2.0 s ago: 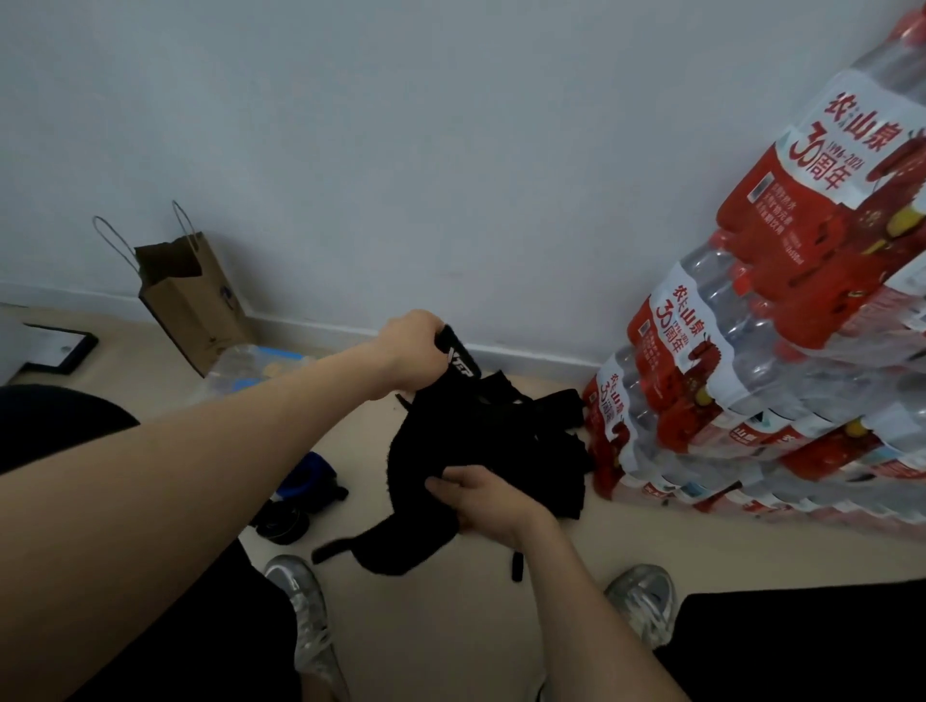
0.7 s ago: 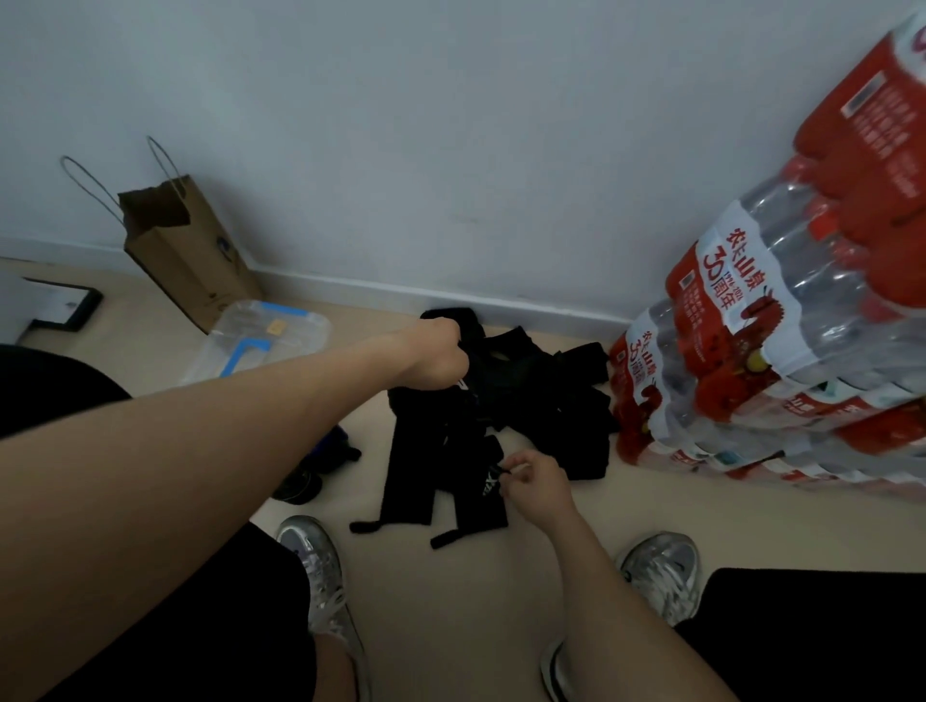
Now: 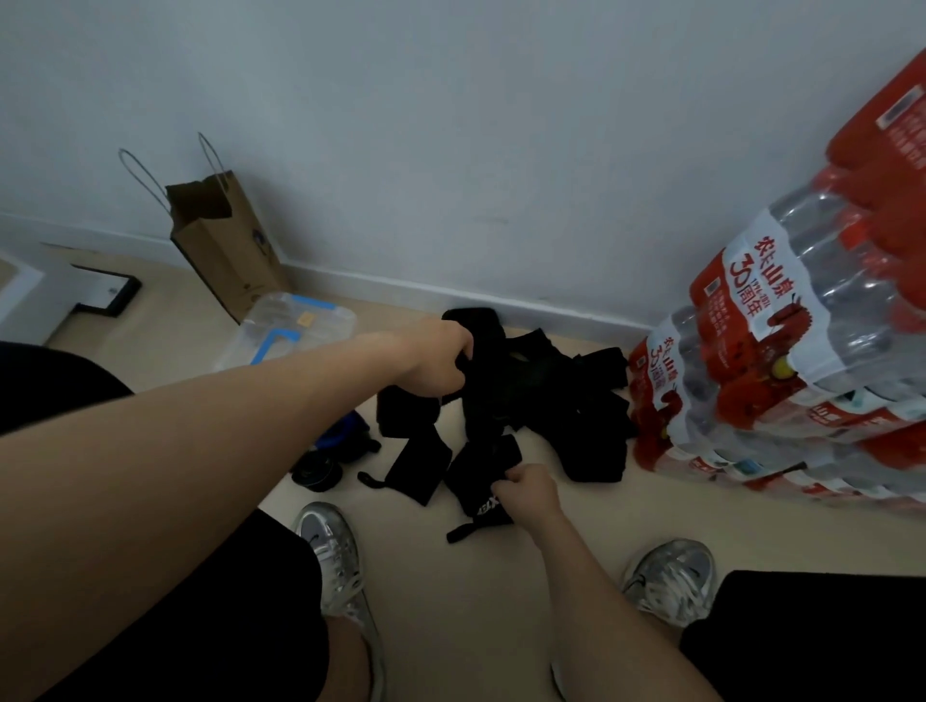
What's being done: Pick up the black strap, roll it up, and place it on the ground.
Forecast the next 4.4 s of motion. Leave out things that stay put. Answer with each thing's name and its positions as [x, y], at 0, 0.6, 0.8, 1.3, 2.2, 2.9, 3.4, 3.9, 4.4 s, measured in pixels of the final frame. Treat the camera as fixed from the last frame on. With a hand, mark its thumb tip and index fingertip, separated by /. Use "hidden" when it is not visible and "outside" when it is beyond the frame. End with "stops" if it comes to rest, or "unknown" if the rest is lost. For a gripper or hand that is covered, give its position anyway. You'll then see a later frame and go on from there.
black XTEP wrist strap: [409, 417] [421, 390] [406, 369] [452, 245] [431, 179] [471, 232] [505, 252] [526, 207] [489, 229]
black XTEP wrist strap: [482, 470] [523, 374] [496, 355] [541, 227] [524, 197] [538, 244] [596, 155] [591, 179] [608, 206]
left hand: [460, 371]/[466, 360] [525, 288]/[485, 298] [550, 297]/[527, 275] [571, 67]/[558, 39] [525, 40]/[522, 20] [578, 111]/[596, 76] [602, 136]/[592, 119] [602, 60]/[590, 66] [569, 63]/[567, 61]
right hand: [503, 492]/[503, 504] [561, 305]/[569, 337] [603, 238]/[607, 252] outside [582, 0]/[567, 13] [599, 24]/[613, 21] outside [613, 75]/[598, 83] [594, 41]/[590, 53]

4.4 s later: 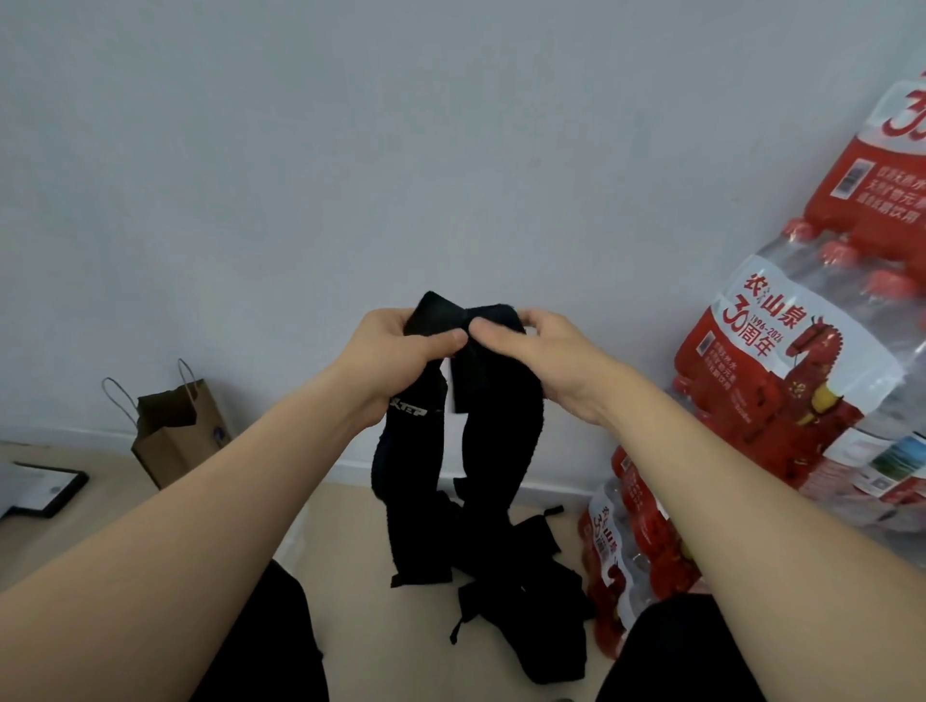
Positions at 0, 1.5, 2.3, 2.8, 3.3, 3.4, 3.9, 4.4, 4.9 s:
black XTEP wrist strap: [409, 456] [374, 447] [426, 421] [402, 411] [401, 419] [402, 408] [376, 380] [361, 410] [374, 405]
black XTEP wrist strap: [502, 434] [467, 408] [490, 446] [475, 435] [511, 446] [508, 442] [490, 435] [520, 468] [447, 435]
left hand: [461, 339]/[460, 336] [439, 298]/[427, 332] [370, 266]/[400, 278] [389, 283]/[425, 308] [346, 289]/[372, 302] [367, 278]/[388, 310] [379, 314]/[396, 335] [357, 301]/[370, 322] [393, 339]/[414, 339]
right hand: [472, 333]/[478, 327] [464, 265]/[460, 283] [443, 379]/[438, 385] [430, 302]/[412, 322] [420, 363]/[426, 393] [428, 322]/[425, 351] [450, 311]/[434, 315] [420, 388]/[410, 398] [427, 308]/[411, 319]

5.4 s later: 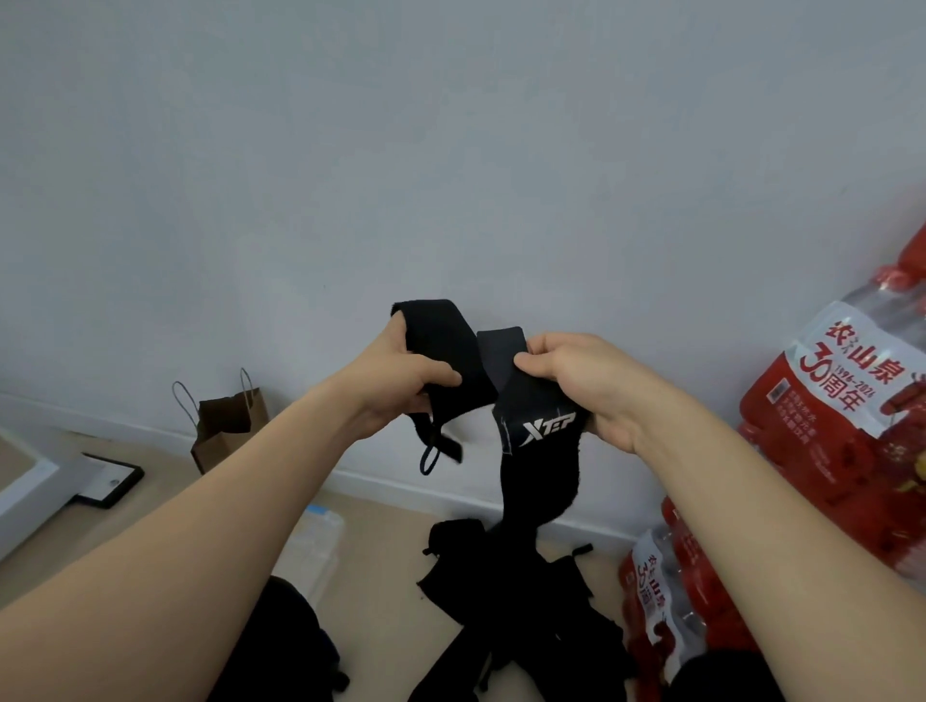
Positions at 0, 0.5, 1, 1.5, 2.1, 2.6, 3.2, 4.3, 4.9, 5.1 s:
black XTEP wrist strap: [440, 355] [448, 320] [433, 304] [406, 460] [450, 449] [373, 579] [443, 689] [343, 567] [360, 589] [354, 603]
black XTEP wrist strap: [540, 470] [503, 479] [489, 477] [506, 483] [508, 458] [496, 409] [460, 441] [385, 369] [377, 390] [371, 392]
left hand: [453, 384]/[448, 327] [459, 407]/[481, 321] [444, 336]/[449, 306] [440, 329]/[422, 353] [411, 371]/[478, 352] [425, 395]/[424, 414] [419, 401]/[386, 479] [384, 311]/[357, 303] [388, 301]/[403, 297] [389, 295]/[386, 332]
right hand: [518, 364]/[508, 370] [487, 351]/[500, 361] [438, 370]/[447, 396] [460, 393]/[460, 400] [463, 335]/[470, 384] [510, 338]/[478, 352] [458, 333]/[450, 338] [409, 344]/[397, 350] [411, 305]/[433, 258] [419, 294]/[424, 297]

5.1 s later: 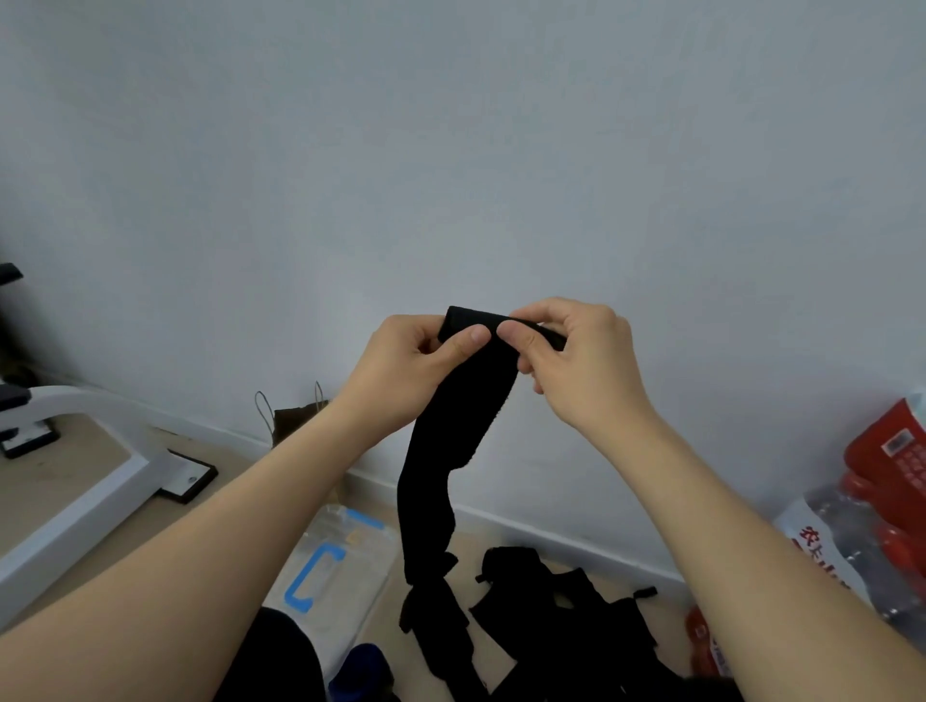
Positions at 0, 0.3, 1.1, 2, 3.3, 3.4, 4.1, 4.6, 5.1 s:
black XTEP wrist strap: [438, 637] [446, 623] [452, 624] [457, 632] [450, 627] [448, 627] [461, 635] [475, 619] [446, 638]
black XTEP wrist strap: [456, 420] [474, 429] [483, 444] [492, 448] [485, 444] [488, 437] [479, 430] stops
left hand: [480, 324]/[470, 359] [478, 333]/[491, 332] [492, 352]/[485, 358] [498, 374]/[512, 365] [493, 381]/[498, 362] [497, 370]/[504, 374] [488, 363]/[498, 355] [489, 359]/[497, 348] [489, 372]/[500, 367]
right hand: [508, 325]/[512, 327] [506, 333]/[523, 340] [515, 367]/[520, 365] [520, 360]/[511, 375] [515, 366]/[501, 375] [517, 372]/[510, 359] [511, 367]/[504, 349] [510, 376]/[509, 347] [507, 387]/[512, 352]

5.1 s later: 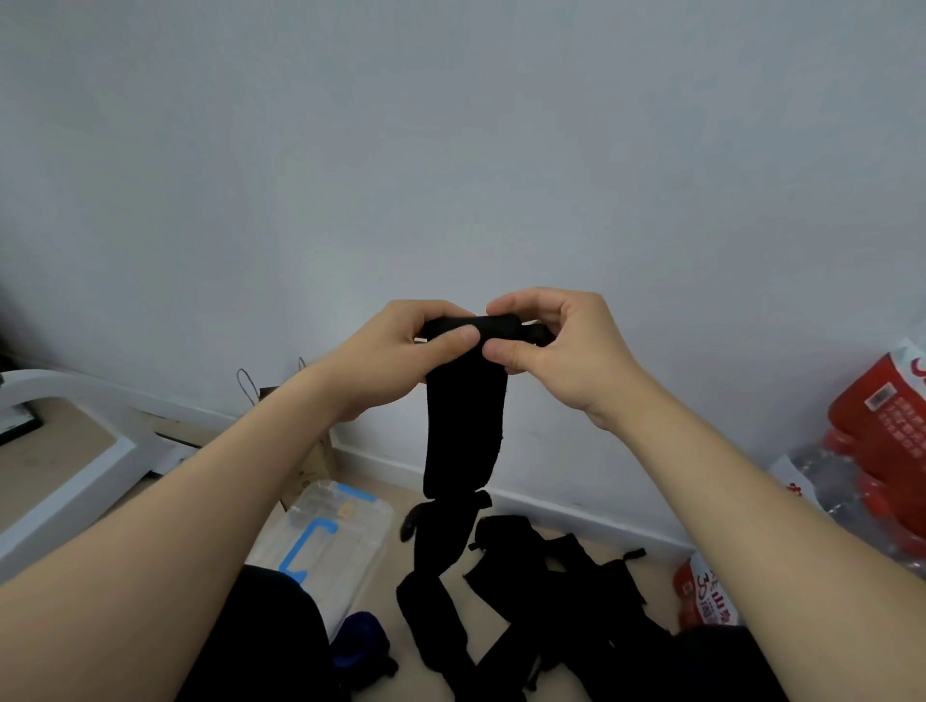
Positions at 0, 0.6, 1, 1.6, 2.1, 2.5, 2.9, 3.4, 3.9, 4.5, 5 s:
black XTEP wrist strap: [431, 601] [458, 584] [468, 545] [463, 544] [481, 533] [472, 473] [475, 466] [472, 459] [471, 450] [486, 441] [476, 449]
black XTEP wrist strap: [466, 391] [476, 391] [472, 368] [477, 373] [483, 362] [476, 331] [484, 309] [488, 316] [478, 316] [487, 311] [503, 330]
left hand: [470, 337]/[481, 332] [481, 352]/[482, 344] [482, 323]/[480, 321] [484, 327]/[498, 333] [481, 305]/[490, 326] [487, 350]/[480, 309] [497, 344]/[485, 305] [471, 354]/[508, 328] [493, 358]/[487, 305] [496, 327]/[495, 308] [501, 295]/[504, 318]
right hand: [488, 352]/[492, 316] [495, 339]/[495, 314] [502, 325]/[499, 309] [531, 332]/[517, 331] [498, 335]/[507, 307] [504, 311]/[488, 317] [511, 301]/[502, 295] [503, 345]/[504, 299] [504, 316]/[493, 325] [515, 320]/[503, 324] [519, 337]/[507, 340]

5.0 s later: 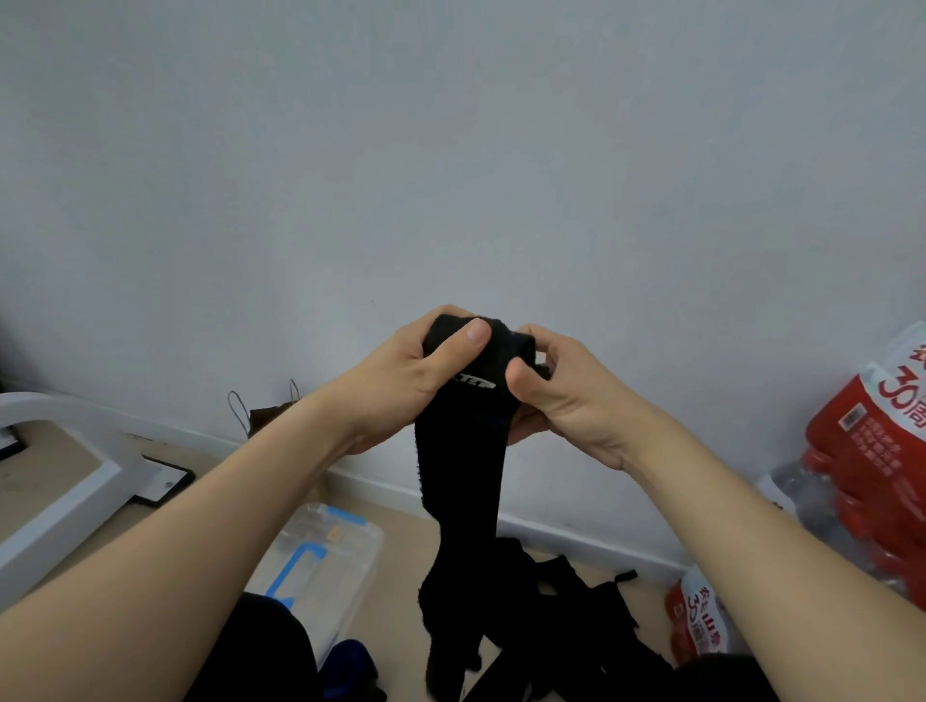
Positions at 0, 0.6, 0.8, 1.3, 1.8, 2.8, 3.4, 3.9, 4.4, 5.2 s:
black XTEP wrist strap: [463, 470] [471, 443] [481, 444] [490, 434] [485, 443] [488, 435] [486, 442] [489, 425] [466, 383] [492, 366]
black XTEP wrist strap: [489, 355] [482, 336] [474, 343] [489, 329] [480, 338] hidden hidden hidden hidden hidden
left hand: [486, 321]/[490, 343] [494, 359]/[484, 326] [496, 366]/[477, 332] [463, 342]/[459, 333] [410, 323]/[440, 332] [477, 358]/[476, 327] [489, 360]/[488, 334] [478, 344]/[488, 331] [450, 367]/[450, 340] [461, 344]/[480, 335]
right hand: [503, 363]/[494, 364] [508, 334]/[493, 334] [503, 349]/[486, 333] [515, 340]/[503, 324] [503, 348]/[494, 328] [492, 349]/[494, 322] [488, 348]/[487, 335] [491, 353]/[488, 330] [490, 378]/[497, 339] [506, 332]/[500, 339]

